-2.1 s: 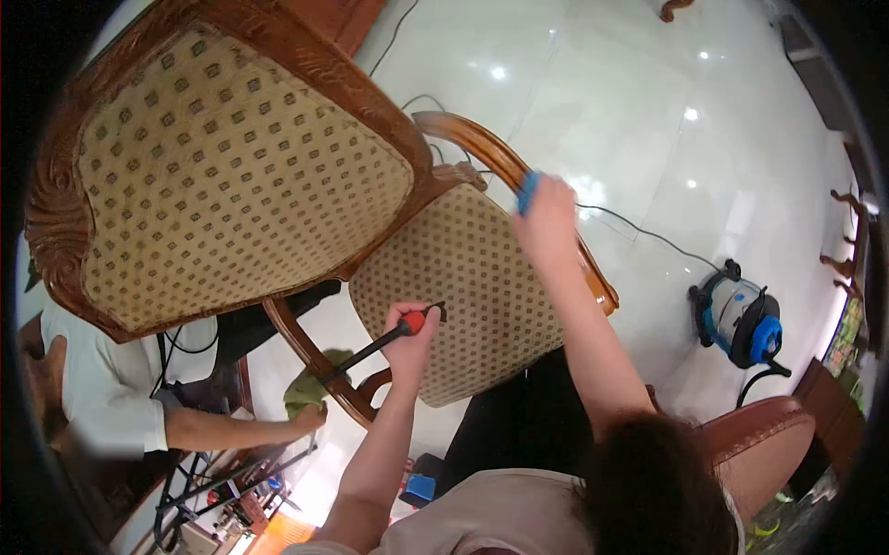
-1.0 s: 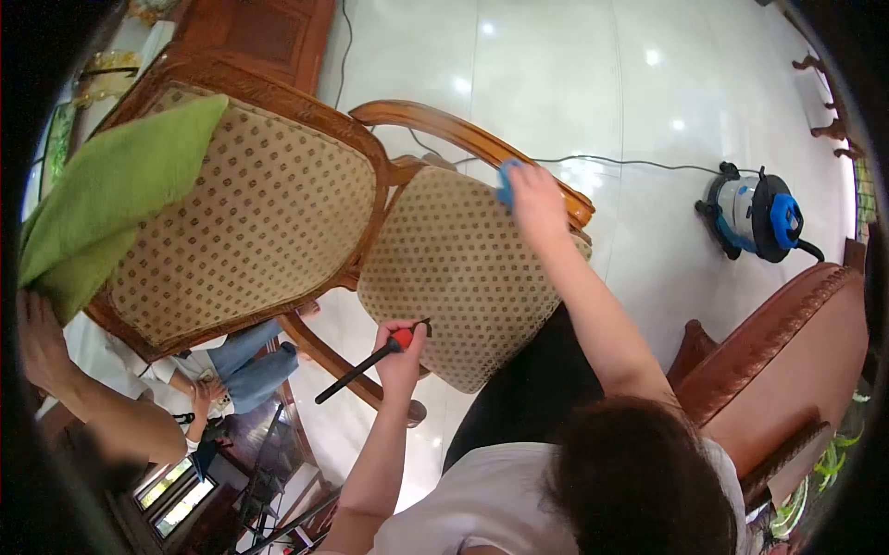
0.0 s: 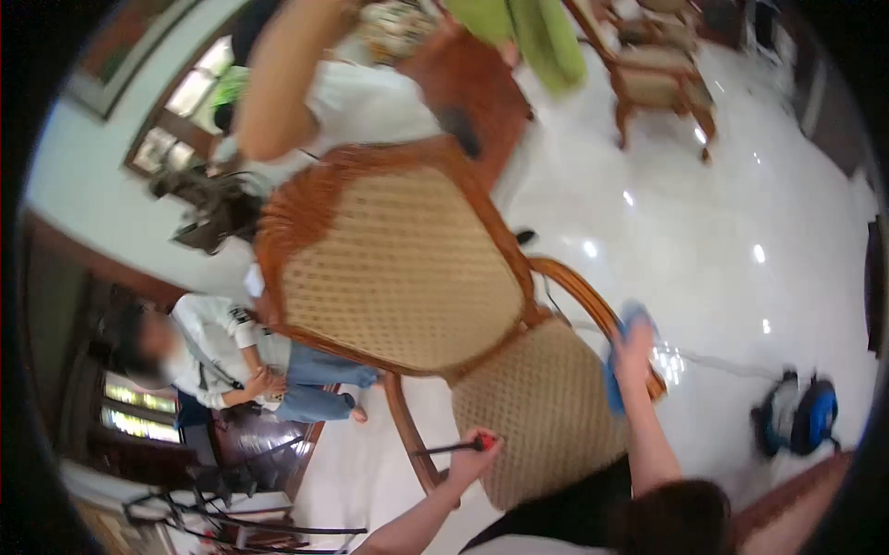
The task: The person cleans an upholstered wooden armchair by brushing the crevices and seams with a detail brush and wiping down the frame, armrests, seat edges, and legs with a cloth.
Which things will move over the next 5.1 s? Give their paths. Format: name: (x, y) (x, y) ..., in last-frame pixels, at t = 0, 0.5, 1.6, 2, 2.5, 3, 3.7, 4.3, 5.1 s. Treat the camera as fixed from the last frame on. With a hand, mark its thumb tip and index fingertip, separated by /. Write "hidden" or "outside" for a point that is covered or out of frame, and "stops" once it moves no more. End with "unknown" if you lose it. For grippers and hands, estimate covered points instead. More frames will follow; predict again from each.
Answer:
black detail brush with red collar: (458, 447) (463, 445) (409, 475) (382, 500) (370, 507) (375, 506) (389, 411) (389, 438) (412, 491)
blue microfiber cloth: (621, 354) (636, 385) (649, 424) (563, 438) (428, 400) (405, 407) (414, 437) (416, 433) (395, 410)
left hand: (499, 435)/(491, 432) (510, 439)/(500, 437) (441, 464)/(433, 464) (403, 475)/(396, 474) (387, 486)/(383, 485) (388, 484)/(385, 484) (383, 395)/(378, 394) (390, 407)/(383, 409) (412, 459)/(407, 461)
right hand: (613, 326)/(633, 310) (642, 399)/(660, 380) (668, 413)/(675, 407) (557, 419)/(558, 405) (436, 400)/(425, 398) (420, 407)/(397, 404) (426, 438)/(408, 430) (427, 440)/(409, 430) (406, 417)/(395, 408)

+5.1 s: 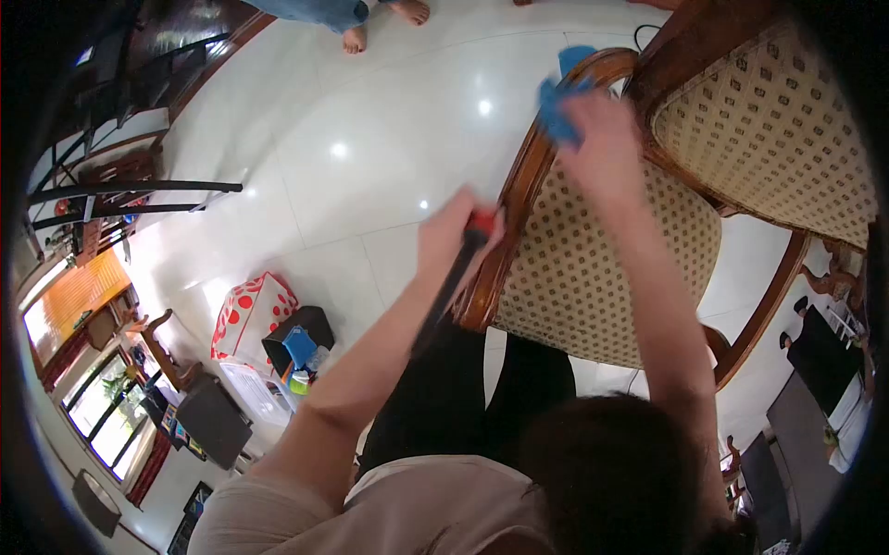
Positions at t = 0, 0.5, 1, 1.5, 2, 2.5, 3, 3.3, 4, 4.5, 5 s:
black detail brush with red collar: (453, 280) (364, 268) (358, 281) (381, 300) (387, 277) (364, 273) (345, 306) (382, 345) (480, 367) (432, 390) (394, 428)
blue microfiber cloth: (558, 108) (546, 117) (516, 197) (545, 170) (593, 104) (572, 151) (493, 292) (489, 233) (536, 140) (503, 267) (471, 290)
left hand: (496, 213)/(481, 210) (434, 220)/(417, 219) (432, 239)/(413, 237) (450, 254)/(435, 245) (460, 232)/(443, 224) (432, 229)/(418, 224) (401, 262)/(390, 255) (430, 308)/(418, 298) (462, 309)/(461, 300) (435, 341)/(424, 346) (387, 386)/(383, 391)
right hand: (567, 141)/(565, 106) (569, 146)/(549, 112) (530, 206)/(513, 188) (575, 205)/(543, 181) (623, 95)/(604, 70) (594, 142)/(570, 116) (521, 307)/(497, 301) (487, 277)/(475, 241) (535, 140)/(524, 117) (464, 311)/(457, 295) (497, 313)/(449, 299)

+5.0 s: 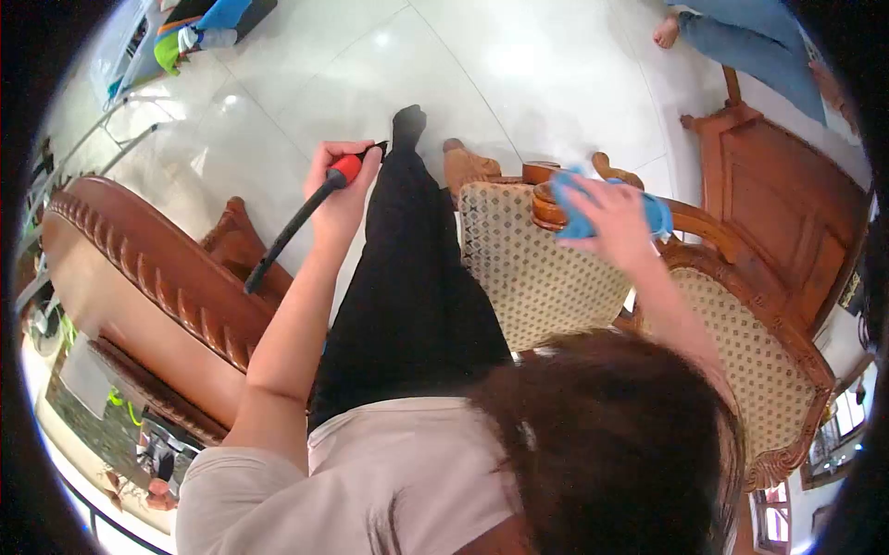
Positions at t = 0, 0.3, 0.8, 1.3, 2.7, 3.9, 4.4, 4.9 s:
black detail brush with red collar: (311, 205) (334, 197) (316, 212) (397, 192) (667, 272) (612, 297) (655, 289) (662, 274)
blue microfiber cloth: (590, 205) (609, 206) (601, 207) (677, 265) (553, 324) (565, 322) (619, 299) (624, 291)
left hand: (376, 151)/(361, 149) (415, 149)/(400, 148) (398, 148)/(380, 143) (479, 158)/(462, 150) (665, 280)/(676, 288) (631, 298)/(634, 304) (650, 283)/(656, 288) (652, 274)/(663, 282)
right hand: (568, 233)/(567, 184) (543, 206)/(543, 174) (557, 224)/(545, 205) (688, 279)/(705, 271) (548, 338)/(564, 342) (555, 333)/(566, 332) (637, 288)/(635, 302) (634, 280)/(639, 293)

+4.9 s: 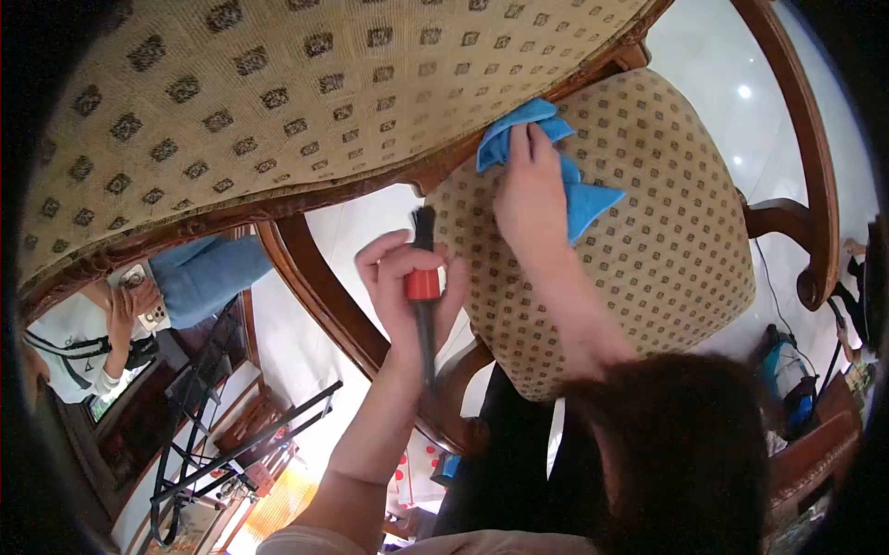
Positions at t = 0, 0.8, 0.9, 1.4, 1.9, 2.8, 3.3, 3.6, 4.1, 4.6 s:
black detail brush with red collar: (422, 298) (406, 307) (407, 308) (408, 308) (523, 221) (606, 166) (598, 169) (602, 194) (402, 403) (397, 404)
blue microfiber cloth: (553, 160) (586, 114) (598, 117) (578, 119) (663, 142) (655, 151) (657, 148) (649, 144) (617, 95) (643, 92)
left hand: (453, 255)/(433, 255) (457, 249)/(437, 227) (458, 250)/(439, 230) (463, 248)/(440, 232) (559, 145)/(540, 134) (595, 83)/(586, 75) (579, 96)/(579, 89) (591, 110)/(588, 105) (413, 332)/(409, 343) (415, 326)/(401, 336)
right hand: (518, 160)/(536, 115) (573, 118)/(583, 74) (582, 103)/(603, 55) (586, 115)/(600, 77) (698, 94)/(662, 69) (683, 106)/(631, 80) (687, 104)/(629, 76) (669, 92)/(626, 80) (579, 93)/(608, 52) (640, 11)/(671, 6)

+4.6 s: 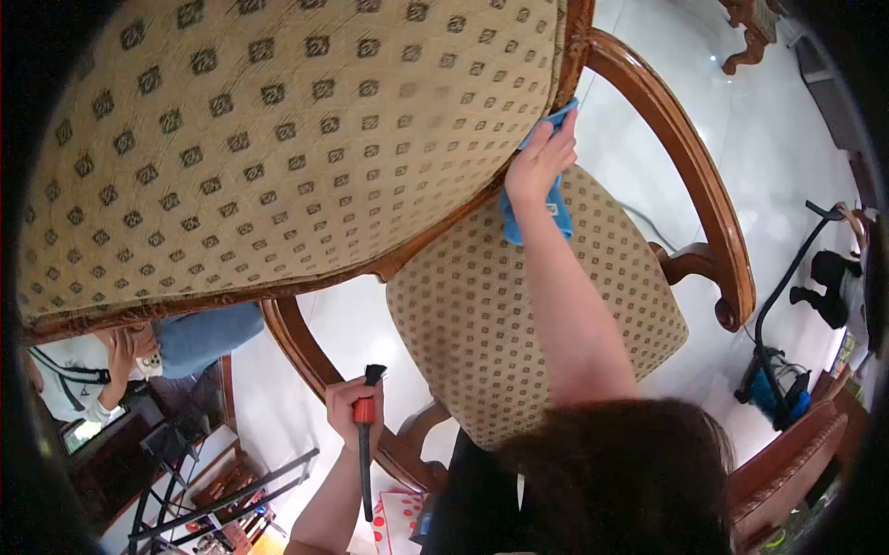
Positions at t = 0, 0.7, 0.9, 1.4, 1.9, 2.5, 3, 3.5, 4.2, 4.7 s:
black detail brush with red collar: (364, 438) (365, 440) (366, 439) (366, 439) (360, 445) (355, 445) (347, 446) (346, 444) (348, 439) (343, 449)
blue microfiber cloth: (545, 187) (538, 184) (553, 142) (506, 206) (399, 267) (379, 279) (361, 287) (376, 284) (327, 294) (373, 290)
left hand: (377, 381)/(366, 386) (376, 377)/(365, 382) (374, 379)/(366, 385) (376, 377)/(365, 381) (377, 385)/(361, 387) (376, 387)/(357, 392) (363, 387)/(343, 394) (360, 382)/(339, 390) (360, 383)/(340, 393) (368, 391)/(348, 397)
right hand: (540, 119)/(570, 104) (558, 126)/(568, 115) (544, 127)/(559, 112) (451, 218)/(477, 187) (397, 274)/(412, 244) (361, 298)/(361, 267) (356, 293)/(352, 272) (384, 287)/(377, 271) (321, 290)/(322, 286) (390, 282)/(382, 268)

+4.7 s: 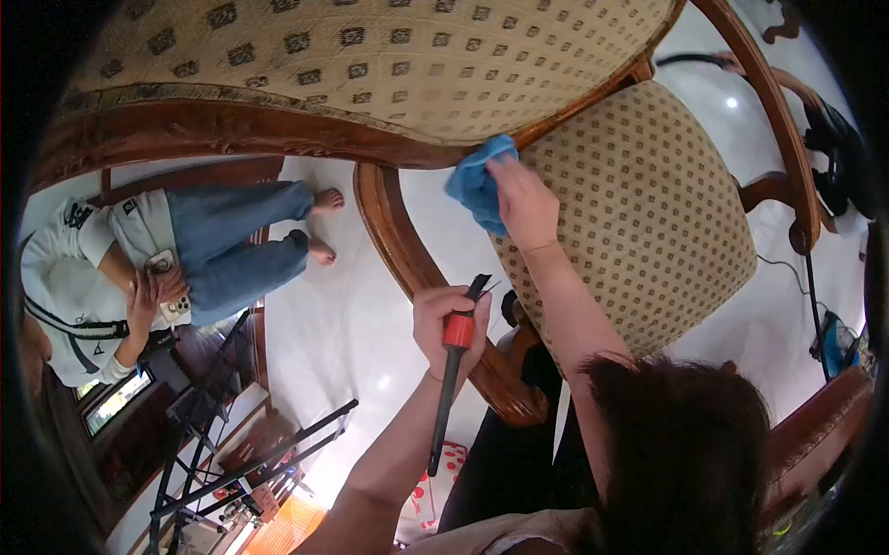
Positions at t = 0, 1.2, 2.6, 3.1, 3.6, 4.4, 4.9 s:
black detail brush with red collar: (451, 370) (452, 371) (471, 376) (530, 380) (548, 366) (548, 379) (556, 365)
blue microfiber cloth: (479, 183) (362, 180) (375, 147) (363, 185) (430, 135) (417, 83) (375, 132)
left hand: (484, 293)/(464, 299) (466, 297)/(446, 308) (439, 299)/(411, 304) (509, 340)/(485, 323) (504, 313)/(492, 300) (507, 331)/(484, 322) (500, 319)/(473, 296)
right hand: (498, 175)/(492, 157) (368, 167)/(363, 147) (375, 136)/(325, 133) (267, 106)/(268, 52) (388, 141)/(368, 118) (389, 99)/(358, 89) (371, 164)/(339, 157)

